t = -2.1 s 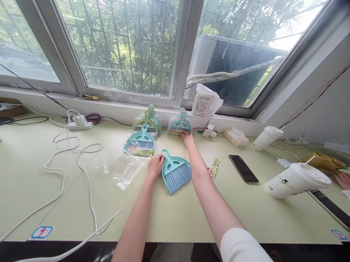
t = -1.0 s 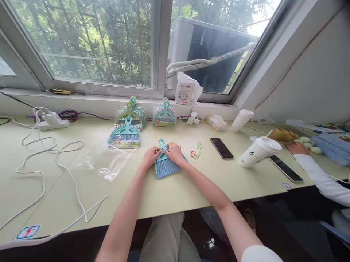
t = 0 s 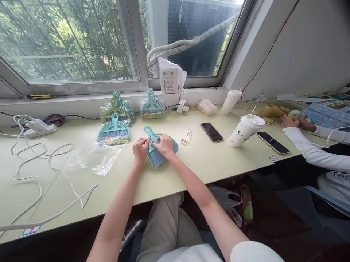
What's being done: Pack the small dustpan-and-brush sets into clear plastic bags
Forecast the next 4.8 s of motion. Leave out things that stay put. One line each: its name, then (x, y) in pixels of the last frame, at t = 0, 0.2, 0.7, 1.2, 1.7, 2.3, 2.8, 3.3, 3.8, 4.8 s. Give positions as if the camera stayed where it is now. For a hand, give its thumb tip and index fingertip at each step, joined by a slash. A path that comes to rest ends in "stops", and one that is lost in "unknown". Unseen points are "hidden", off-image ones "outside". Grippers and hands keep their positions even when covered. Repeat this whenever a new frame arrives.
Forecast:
teal dustpan: (162, 148) (156, 152) (152, 150) (154, 149) (163, 151) (167, 153) (166, 152) (152, 137) (152, 138) (154, 139)
teal brush with blue bristles: (157, 151) (161, 146) (187, 142) (187, 142) (166, 150) (168, 150) (167, 150) (152, 138) stops
colorful paper label: (186, 138) (186, 138) (186, 138) (186, 138) (186, 138) (186, 138) (186, 138) (170, 142) (169, 141) (158, 145)
left hand: (149, 139)/(151, 140) (148, 140)/(150, 141) (140, 139)/(141, 144) (141, 141)/(139, 147) (155, 146)/(153, 153) (151, 146)/(156, 145) (150, 144)/(154, 140) (147, 142)/(148, 138) unknown
right hand: (155, 142)/(157, 142) (157, 137)/(159, 140) (184, 136)/(186, 135) (184, 136)/(184, 136) (161, 143)/(163, 142) (160, 146)/(162, 146) (160, 145)/(162, 144) (177, 135)/(177, 132) (179, 138)/(178, 137) (167, 139)/(168, 139)

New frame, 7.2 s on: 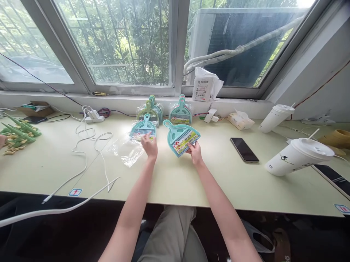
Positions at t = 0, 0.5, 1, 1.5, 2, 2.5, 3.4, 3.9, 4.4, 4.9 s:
teal dustpan: (182, 137) (184, 138) (177, 142) (177, 145) (179, 140) (179, 139) (184, 135) (184, 132) (183, 134) (182, 137)
teal brush with blue bristles: (180, 135) (183, 137) (176, 141) (175, 144) (177, 138) (178, 137) (183, 133) (183, 131) (181, 134) (181, 136)
colorful paper label: (185, 142) (187, 143) (182, 147) (181, 149) (182, 144) (183, 144) (187, 142) (187, 139) (188, 141) (185, 143)
clear plastic bag: (127, 151) (126, 150) (141, 139) (143, 140) (147, 131) (161, 128) (171, 131) (176, 128) (179, 132) (180, 137)
left hand: (155, 137)/(153, 132) (140, 148)/(143, 140) (146, 144)/(149, 134) (151, 142)/(150, 132) (156, 138)/(143, 131) (166, 143)/(163, 131) (176, 142)/(181, 140) (173, 140)/(182, 141) (172, 140)/(181, 139) (176, 143)/(173, 140)
right hand: (188, 142)/(189, 140) (189, 143)/(191, 141) (184, 145)/(185, 142) (182, 147)/(184, 144) (185, 144)/(186, 141) (185, 143)/(186, 141) (189, 142)/(189, 141) (189, 140)/(189, 139) (188, 141)/(187, 140) (186, 142)/(186, 141)

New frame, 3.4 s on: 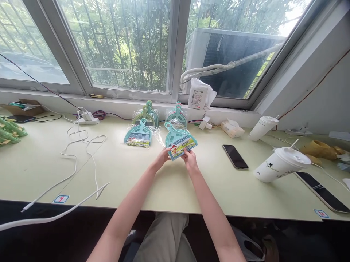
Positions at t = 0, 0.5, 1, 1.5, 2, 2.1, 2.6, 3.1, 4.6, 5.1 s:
teal dustpan: (179, 140) (180, 138) (179, 139) (177, 142) (176, 144) (176, 144) (172, 147) (169, 149) (179, 139) (180, 140)
teal brush with blue bristles: (178, 139) (178, 137) (177, 139) (176, 142) (176, 142) (176, 142) (172, 145) (169, 147) (179, 138) (180, 138)
colorful paper label: (183, 147) (182, 145) (183, 147) (180, 148) (180, 148) (180, 148) (177, 151) (175, 151) (183, 146) (183, 147)
clear plastic bag: (167, 136) (172, 134) (174, 138) (176, 143) (173, 142) (173, 143) (169, 147) (165, 149) (179, 140) (180, 141)
left hand: (172, 147)/(176, 145) (168, 145)/(178, 146) (168, 145)/(176, 145) (171, 148)/(169, 145) (171, 153)/(173, 153) (171, 153)/(173, 152) (171, 153)/(176, 145) (171, 153)/(174, 144) (176, 150)/(176, 145) (173, 148)/(174, 141)
right hand: (184, 147)/(184, 146) (185, 146)/(184, 144) (183, 147)/(182, 146) (182, 147)/(182, 147) (179, 149)/(179, 149) (179, 149)/(179, 149) (176, 151)/(177, 150) (173, 153)/(174, 152) (186, 147)/(186, 146) (185, 147)/(184, 145)

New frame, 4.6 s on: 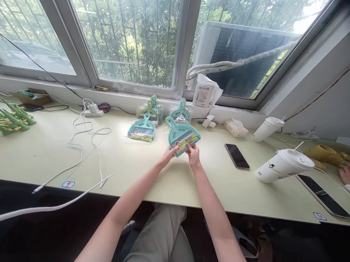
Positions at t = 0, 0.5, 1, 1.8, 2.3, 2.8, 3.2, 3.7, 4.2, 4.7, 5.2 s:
teal dustpan: (182, 135) (183, 136) (183, 136) (169, 139) (171, 140) (177, 143) (180, 141) (180, 130) (178, 117) stops
teal brush with blue bristles: (182, 135) (182, 135) (183, 135) (169, 138) (171, 139) (176, 142) (180, 139) (180, 129) (178, 116) stops
colorful paper label: (185, 142) (185, 143) (185, 143) (171, 145) (171, 146) (176, 150) (179, 147) (178, 137) (178, 124) stops
clear plastic bag: (182, 136) (183, 137) (183, 137) (169, 140) (171, 141) (177, 145) (180, 142) (180, 132) (178, 118) stops
left hand: (179, 145)/(179, 141) (176, 143)/(177, 137) (178, 145)/(176, 140) (166, 142)/(161, 138) (167, 144)/(167, 144) (173, 149)/(172, 144) (175, 152)/(173, 144) (171, 139)/(171, 137) (172, 123)/(169, 120) (171, 122)/(168, 117) (159, 133)/(155, 125)
right hand: (188, 143)/(188, 142) (187, 144)/(186, 142) (187, 144)/(186, 142) (188, 148)/(187, 145) (185, 145)/(183, 145) (189, 147)/(191, 141) (192, 148)/(192, 143) (188, 140)/(189, 133) (189, 126)/(190, 118) (188, 122)/(196, 116) (184, 138)/(187, 129)

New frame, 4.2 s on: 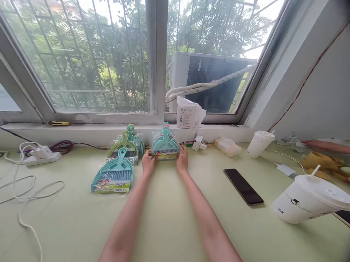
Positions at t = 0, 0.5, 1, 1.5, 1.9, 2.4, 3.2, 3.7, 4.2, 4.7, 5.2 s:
teal dustpan: (114, 175) (114, 175) (114, 175) (146, 217) (168, 187) (159, 179) (177, 186) (178, 184) (161, 187) (168, 194) (182, 212)
teal brush with blue bristles: (116, 172) (116, 172) (116, 172) (145, 213) (168, 185) (158, 177) (175, 184) (176, 182) (160, 189) (168, 196) (171, 211)
colorful paper label: (112, 187) (112, 187) (112, 187) (164, 230) (172, 206) (174, 188) (185, 189) (185, 190) (181, 192) (231, 188) (231, 188)
clear plastic bag: (114, 177) (114, 177) (114, 177) (147, 218) (168, 189) (157, 179) (135, 178) (101, 197) stops
left hand: (158, 155)/(154, 151) (158, 153)/(152, 148) (140, 176)/(134, 166) (157, 259)/(167, 239) (161, 195)/(151, 179) (154, 190)/(152, 181) (125, 186)/(131, 178) (140, 194)/(138, 181) (148, 185)/(153, 184) (157, 189)/(162, 188) (169, 198)/(174, 198)
right hand: (180, 155)/(179, 146) (177, 150)/(186, 142) (177, 178)/(179, 164) (161, 213)/(167, 185) (187, 187)/(194, 175) (181, 190)/(177, 195) (187, 189)/(191, 184) (188, 191)/(191, 185) (186, 188)/(185, 196) (189, 192)/(189, 183) (178, 194)/(179, 196)

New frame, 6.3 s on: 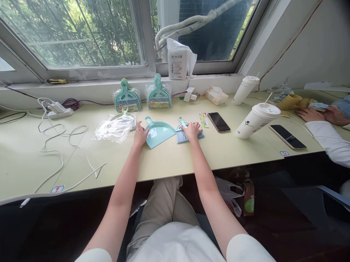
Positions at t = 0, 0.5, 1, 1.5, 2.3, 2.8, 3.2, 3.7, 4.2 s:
teal dustpan: (159, 133) (167, 131) (174, 134) stops
teal brush with blue bristles: (185, 132) (176, 135) (174, 131) stops
colorful paper label: (204, 120) (204, 120) (204, 120) (204, 120) (204, 120) (204, 120) (191, 119) (190, 121) (189, 124)
left hand: (148, 129)/(143, 123) (154, 132)/(155, 125) (158, 133)/(159, 123) (158, 133)/(159, 124) (183, 156)/(189, 156) (241, 214)/(225, 202) (249, 225)/(231, 215) (239, 221)/(226, 215) (250, 254)/(242, 244)
right hand: (182, 126)/(187, 126) (175, 128)/(175, 127) (170, 130)/(170, 130) (169, 130)/(169, 129) (166, 130)/(168, 129) (189, 120)/(188, 117) (192, 126)/(190, 123) (194, 127)/(197, 122) (199, 130)/(200, 122)

